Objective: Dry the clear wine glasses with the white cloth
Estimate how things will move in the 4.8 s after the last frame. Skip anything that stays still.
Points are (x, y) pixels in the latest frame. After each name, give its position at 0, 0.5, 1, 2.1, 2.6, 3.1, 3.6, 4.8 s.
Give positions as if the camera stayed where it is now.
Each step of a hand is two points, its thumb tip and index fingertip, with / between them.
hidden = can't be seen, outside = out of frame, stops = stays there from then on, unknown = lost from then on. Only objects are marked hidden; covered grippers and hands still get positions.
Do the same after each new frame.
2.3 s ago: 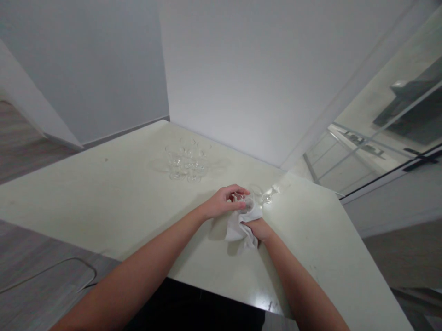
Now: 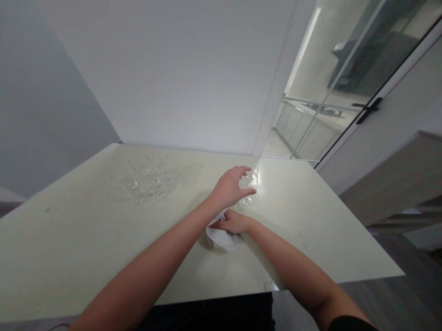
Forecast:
white cloth: (221, 235) (222, 238) (223, 239) (220, 216) (230, 210) (228, 215) (226, 220) (225, 225)
clear wine glass: hidden hidden hidden (160, 185) (169, 182) (216, 203) (213, 208) (210, 210)
left hand: (255, 192)/(252, 171) (257, 195)/(256, 177) (258, 194)/(254, 176) (178, 186)/(158, 189) (172, 192)/(143, 178) (218, 213)/(225, 194) (204, 191)/(207, 206) (203, 188)/(206, 201)
right hand: (211, 227)/(207, 220) (211, 226)/(209, 224) (211, 228)/(210, 222) (217, 213)/(217, 212) (221, 210)/(216, 205) unknown

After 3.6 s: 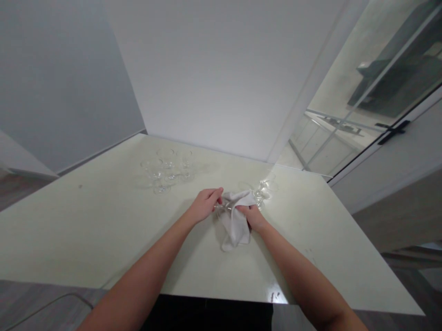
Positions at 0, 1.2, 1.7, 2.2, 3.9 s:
white cloth: (235, 221) (234, 225) (234, 226) (234, 226) (239, 231)
left hand: (221, 189)/(220, 204) (220, 186)/(220, 199) (223, 190)/(220, 199) (215, 186)/(213, 199) (219, 190)/(218, 202)
right hand: (236, 206)/(235, 201) (229, 217)/(229, 204) (230, 214)/(231, 203) (231, 216)/(232, 203) (236, 204)/(230, 205)

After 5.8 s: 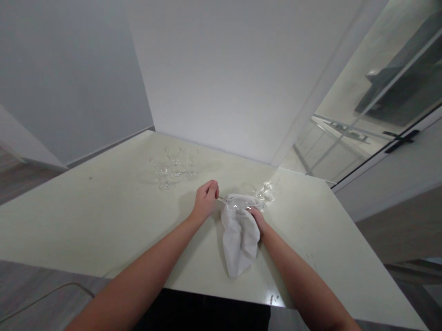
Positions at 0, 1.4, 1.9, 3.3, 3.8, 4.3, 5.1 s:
white cloth: (239, 235) (233, 233) (241, 231) (235, 229) (243, 239) (249, 248) (249, 248)
clear wine glass: (231, 205) (241, 206) (237, 203) (227, 202) (223, 195) (237, 200) (246, 199)
left hand: (217, 183)/(217, 196) (239, 214)/(234, 216) (238, 204)/(230, 193) (225, 197)/(222, 190) (225, 191)/(222, 183) (242, 208)/(235, 193) (240, 214)/(237, 216)
right hand: (244, 211)/(243, 213) (238, 213)/(235, 207) (236, 216)/(233, 214) (238, 203)/(234, 205) (235, 224)/(233, 219) (238, 240)/(232, 235) (237, 240)/(233, 234)

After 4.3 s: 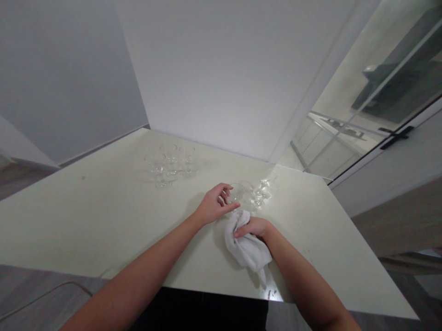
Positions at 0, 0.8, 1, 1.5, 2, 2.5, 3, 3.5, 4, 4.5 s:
clear wine glass: (235, 198) (243, 197) (246, 197) (250, 198) stops
left hand: (239, 206)/(233, 191) (238, 212)/(234, 214) (238, 213)/(239, 216) (236, 220)/(244, 214) (236, 223)/(245, 210) stops
right hand: (236, 238)/(230, 233) (235, 238)/(231, 232) (235, 239)/(231, 234) (234, 241)/(229, 234) (233, 240)/(228, 232) (232, 238)/(226, 230) (231, 238)/(225, 228) (230, 235)/(226, 228) (230, 229)/(225, 224) unknown

